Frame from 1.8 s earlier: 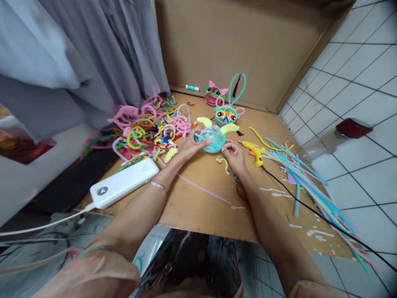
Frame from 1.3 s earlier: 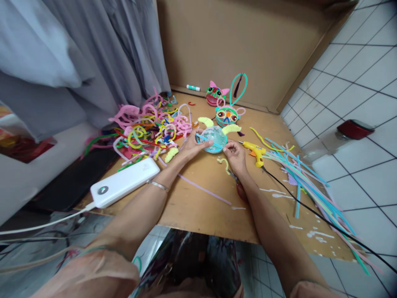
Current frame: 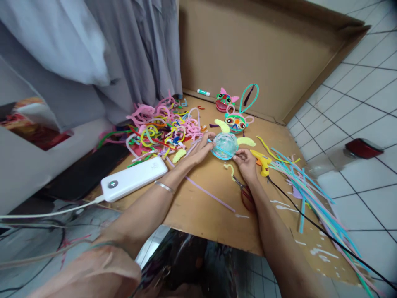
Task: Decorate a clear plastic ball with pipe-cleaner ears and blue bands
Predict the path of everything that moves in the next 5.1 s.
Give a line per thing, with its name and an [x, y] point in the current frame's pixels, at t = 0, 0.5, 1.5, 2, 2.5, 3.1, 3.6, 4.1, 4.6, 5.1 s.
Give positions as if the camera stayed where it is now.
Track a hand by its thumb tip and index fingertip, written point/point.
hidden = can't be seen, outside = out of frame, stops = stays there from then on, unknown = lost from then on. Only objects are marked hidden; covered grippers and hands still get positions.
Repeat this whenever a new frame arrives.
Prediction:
folded blue pipe-cleaner band: [223, 154] [226, 167] [222, 170] [221, 170] [220, 172] [216, 171] [216, 168] [216, 166] [222, 158] [219, 163]
left hand: [213, 145]/[215, 137] [216, 140]/[213, 142] [216, 176]/[222, 139] [219, 179]/[221, 138] [225, 152]/[215, 140] [224, 153]/[212, 142] [224, 153]/[211, 141] [223, 153]/[212, 141] [222, 152]/[213, 141] [222, 159]/[215, 141]

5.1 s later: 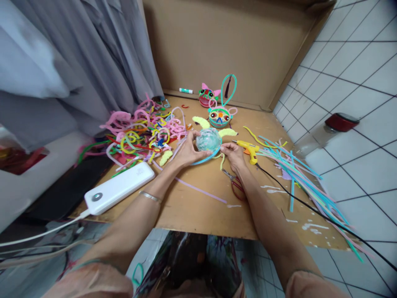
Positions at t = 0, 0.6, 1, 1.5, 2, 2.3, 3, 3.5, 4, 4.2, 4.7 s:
folded blue pipe-cleaner band: [207, 158] [211, 156] [209, 152] [210, 151] [210, 152] [211, 150] [211, 149] [211, 149] [211, 150] [210, 151] [210, 147]
left hand: [209, 154]/[199, 137] [209, 172]/[206, 134] [207, 158]/[205, 134] [205, 148]/[206, 134] [200, 150]/[207, 135] [197, 148]/[204, 134] [198, 145]/[199, 146] [198, 145]/[197, 144] [198, 144]/[197, 145] [199, 144]/[197, 140] [204, 143]/[202, 139]

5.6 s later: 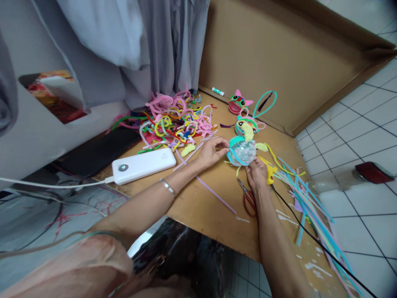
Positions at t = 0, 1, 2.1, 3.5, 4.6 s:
clear plastic ball with yellow ears: [243, 151] [242, 148] [241, 148] [233, 146] [231, 145]

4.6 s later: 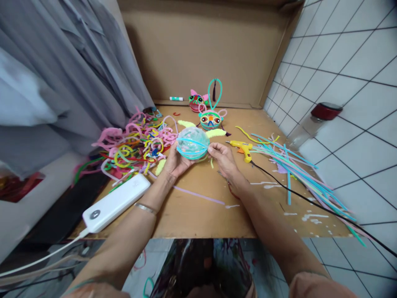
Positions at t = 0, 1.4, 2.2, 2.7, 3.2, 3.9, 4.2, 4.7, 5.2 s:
clear plastic ball with yellow ears: [193, 143] [201, 145] [200, 148] [199, 149] [201, 151] [199, 149] stops
folded blue pipe-cleaner band: [192, 149] [202, 154] [200, 156] [200, 159] [201, 160] [200, 158] [198, 157] [198, 155] [198, 153]
left hand: [180, 136]/[192, 135] [185, 148]/[188, 140] [185, 149]/[189, 142] [188, 152]/[191, 144] [189, 153]/[192, 144] [190, 159]/[191, 142] [190, 159]/[192, 142] [194, 160]/[191, 143] [194, 152]/[189, 145]
right hand: [206, 149]/[209, 150] [215, 149]/[218, 142] [211, 153]/[215, 146] [212, 154]/[216, 148] [213, 155]/[216, 150] [207, 162]/[213, 148] [206, 160]/[211, 149] [207, 154]/[209, 149] [208, 150]/[206, 148]

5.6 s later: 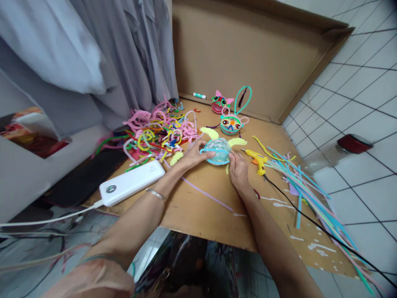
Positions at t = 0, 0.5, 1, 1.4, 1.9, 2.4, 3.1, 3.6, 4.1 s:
right hand: [229, 153]/[225, 152] [233, 152]/[227, 151] [232, 153]/[228, 148] [231, 154]/[228, 148] [231, 154]/[230, 152] [234, 153]/[235, 153] [233, 153]/[232, 154] [234, 153]/[235, 152] [235, 156]/[236, 153]

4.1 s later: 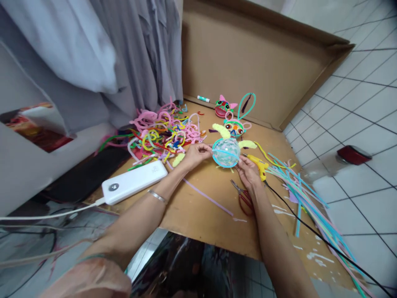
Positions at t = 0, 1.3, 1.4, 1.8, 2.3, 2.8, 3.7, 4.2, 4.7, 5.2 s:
left hand: [216, 154]/[211, 153] [212, 155]/[208, 153] [211, 155]/[208, 153] [210, 153]/[208, 153] [210, 155]/[207, 152] [208, 154]/[208, 153] [211, 158]/[209, 152] [212, 158]/[209, 153] [214, 160]/[209, 151] [214, 161]/[209, 151]
right hand: [237, 160]/[237, 158] [233, 163]/[235, 161] [232, 163]/[234, 161] [233, 161]/[235, 160] [232, 160]/[235, 159] [233, 158]/[233, 157] [230, 162]/[234, 157] stops

